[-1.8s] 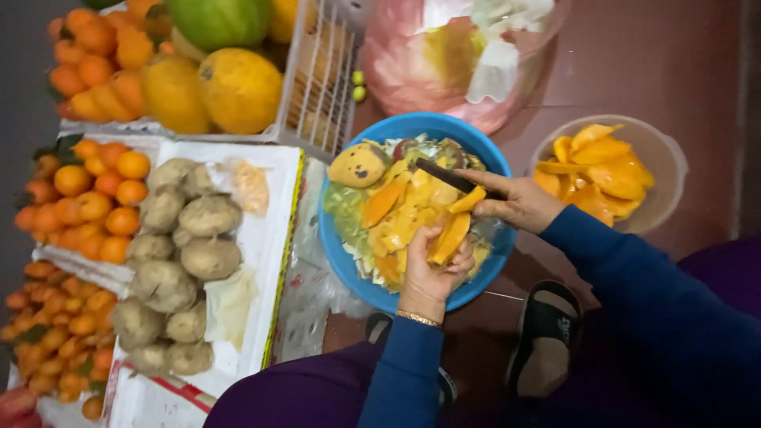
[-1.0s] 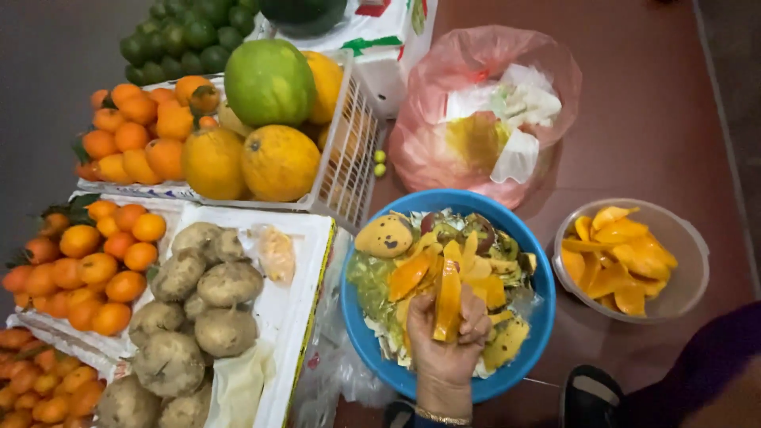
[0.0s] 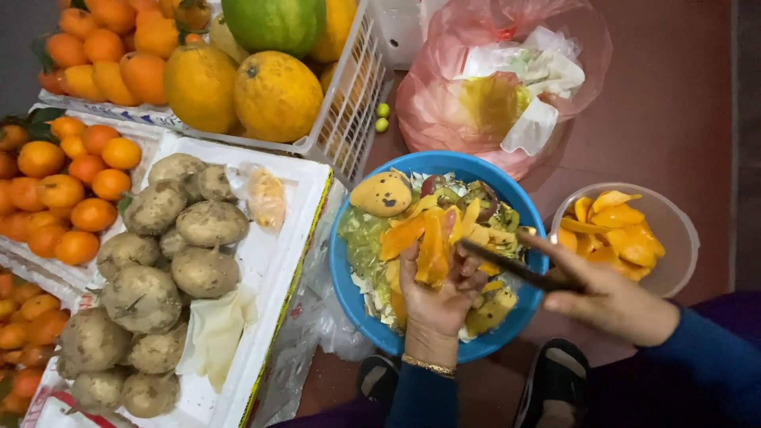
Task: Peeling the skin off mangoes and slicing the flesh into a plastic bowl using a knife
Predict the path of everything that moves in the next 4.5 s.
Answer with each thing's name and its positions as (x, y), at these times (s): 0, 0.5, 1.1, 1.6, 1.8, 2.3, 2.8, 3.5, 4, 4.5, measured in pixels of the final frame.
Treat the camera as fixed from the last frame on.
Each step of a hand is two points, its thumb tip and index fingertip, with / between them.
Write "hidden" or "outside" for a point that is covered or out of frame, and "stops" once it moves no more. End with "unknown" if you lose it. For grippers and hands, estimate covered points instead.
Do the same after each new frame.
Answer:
dark-bladed knife: (523, 271) (499, 283) (486, 275) (485, 265) (485, 266) (491, 260) (481, 247) (489, 227) (549, 211) (598, 198)
peeled mango core: (433, 247) (453, 242) (459, 252) (465, 256) (465, 257) (460, 270) (457, 273) (455, 260) (431, 252) (421, 247)
thin mango slice: hidden hidden hidden hidden hidden (470, 234) (468, 243) (506, 249) hidden hidden
left hand: (410, 245)/(446, 218) (426, 243)/(451, 229) (422, 247)/(464, 238) (439, 243)/(462, 250) (442, 247)/(461, 255) (443, 255)/(461, 257) (442, 258)/(457, 259) (435, 259)/(464, 254) (407, 253)/(431, 237) unknown
right hand: (547, 298)/(527, 234) (516, 313)/(503, 242) (497, 302)/(493, 230) (490, 295)/(488, 222) (491, 297)/(489, 222) (494, 292)/(497, 216) (483, 279)/(484, 208) (528, 274)/(486, 213) (460, 272)/(466, 260) (655, 205)/(653, 156)

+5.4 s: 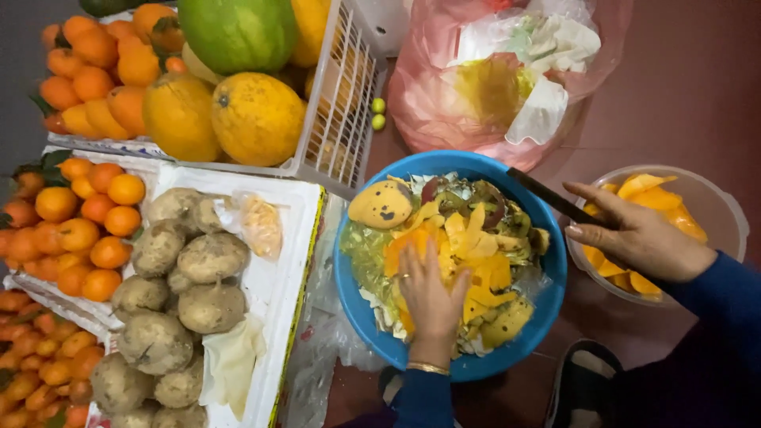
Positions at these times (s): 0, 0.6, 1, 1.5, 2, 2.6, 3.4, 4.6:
dark-bladed knife: (561, 202) (541, 202) (537, 205) (528, 207) (568, 239) (475, 300) (463, 293) (462, 300)
black-spotted yellow mango: (380, 204) (380, 204) (389, 204) (393, 205) (406, 219) (427, 282) (447, 300) (440, 291)
left hand: (463, 267)/(429, 239) (438, 242)/(412, 209) (383, 225)/(383, 182) (391, 236)/(399, 184) (393, 230)/(396, 199) (383, 277)/(412, 259) (433, 310)/(436, 258) (414, 317)/(412, 240)
right hand: (573, 233)/(571, 187) (561, 235)/(555, 189) (554, 234)/(546, 191) (548, 235)/(538, 197) (546, 204)/(515, 189) (509, 330)/(483, 263) (489, 316)/(470, 266) (490, 333)/(473, 253)

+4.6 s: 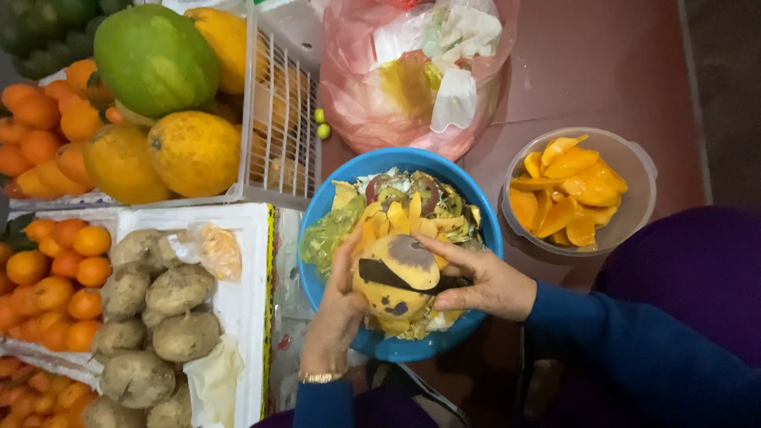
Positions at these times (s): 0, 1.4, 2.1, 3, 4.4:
dark-bladed knife: (414, 282) (416, 280) (404, 257) (411, 265) (417, 265)
left hand: (374, 306)/(365, 235) (400, 316)/(381, 236) (412, 294)/(387, 250) (387, 286)/(378, 255) (364, 277)/(369, 258)
right hand: (441, 306)/(419, 236) (433, 301)/(414, 229) (417, 273)/(411, 232) (420, 278)/(413, 241) (425, 275)/(413, 246)

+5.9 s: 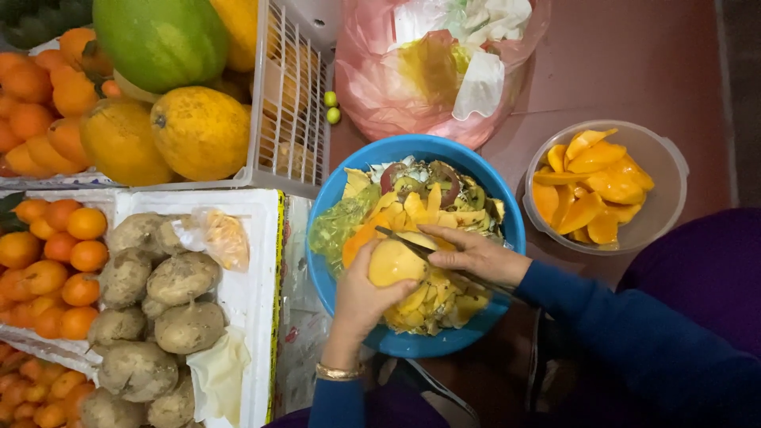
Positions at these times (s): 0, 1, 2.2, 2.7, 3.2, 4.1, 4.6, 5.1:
dark-bladed knife: (434, 258) (419, 258) (414, 268) (409, 256) (442, 258) (417, 253) (425, 253) (442, 247)
black-spotted yellow mango: (397, 263) (402, 267) (401, 283) (393, 267) (401, 271) (388, 271) stops
left hand: (420, 286)/(383, 240) (377, 263)/(381, 240) (377, 284)/(382, 246) (407, 288)/(370, 240) (409, 280)/(379, 238) stops
right hand: (428, 258)/(421, 228) (434, 269)/(416, 217) (430, 291)/(409, 231) (422, 276)/(406, 229) (432, 250)/(421, 236) (425, 262)/(424, 227) (420, 255)/(418, 228) (430, 238)/(427, 224)

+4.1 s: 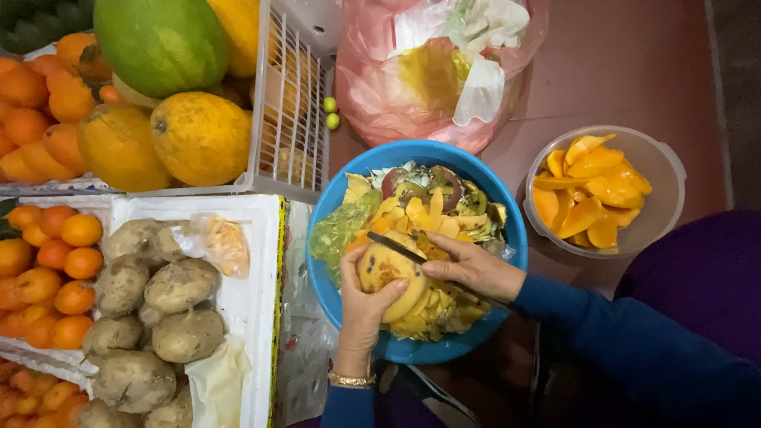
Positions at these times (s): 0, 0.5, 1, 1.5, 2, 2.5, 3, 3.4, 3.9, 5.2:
dark-bladed knife: (419, 259) (427, 259) (444, 253) (461, 278) (453, 252) (474, 288) (448, 249) (456, 232) (493, 221) (414, 291)
black-spotted yellow mango: (391, 277) (392, 279) (390, 275) (392, 262) (395, 269) (387, 264) (427, 282) (420, 262) (404, 257) (400, 262)
left hand: (413, 283)/(371, 247) (410, 277)/(373, 244) (412, 281)/(373, 241) (415, 279)/(381, 237) (411, 285)/(391, 250) (406, 283)/(372, 247) (452, 315)/(399, 253) (371, 257)/(401, 238) (356, 261)/(380, 236) (353, 262)/(377, 250)
right hand: (428, 268)/(425, 233) (422, 261)/(419, 234) (432, 244)/(428, 230) (432, 260)/(431, 241) (443, 239)/(432, 221) (449, 251)/(440, 230) (456, 231)/(433, 274) (460, 234)/(439, 221) (500, 256)/(499, 184) (437, 315)/(436, 251)

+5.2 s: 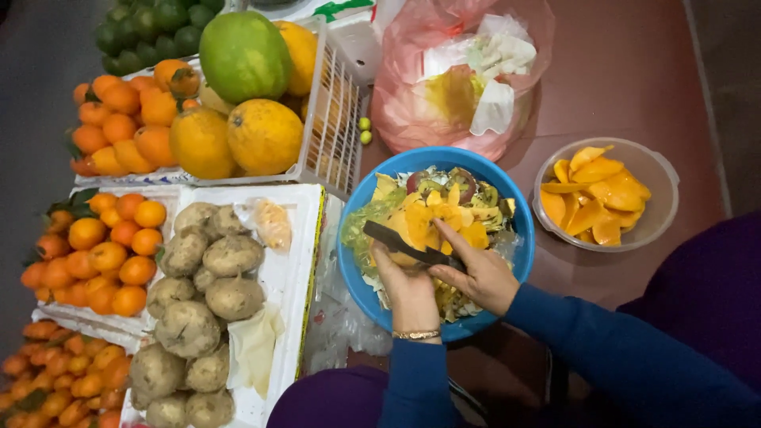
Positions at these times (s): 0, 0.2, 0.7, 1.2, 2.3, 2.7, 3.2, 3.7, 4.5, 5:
dark-bladed knife: (416, 248) (409, 242) (427, 246) (433, 246) (427, 272) (429, 272) (422, 268) (419, 275) (422, 281) (414, 276)
black-spotted yellow mango: (407, 235) (406, 238) (390, 237) (392, 242) (391, 242) (399, 248) (412, 246) (408, 243) (406, 247) (402, 247)
left hand: (367, 229)/(388, 227) (374, 228)/(388, 226) (395, 226)/(358, 232) (405, 235)/(352, 231) (353, 240)/(378, 236) (363, 241)/(391, 241) (367, 243)/(395, 243) (368, 245)/(396, 241) (361, 249)/(390, 240) (363, 246)/(391, 236)
right hand: (435, 268)/(436, 217) (428, 260)/(432, 213) (427, 245)/(427, 218) (436, 235)/(433, 228) (449, 288)/(440, 244) (449, 286)/(439, 241) (443, 283)/(436, 220) (442, 295)/(432, 215) (443, 295)/(428, 222) (433, 294)/(427, 226)

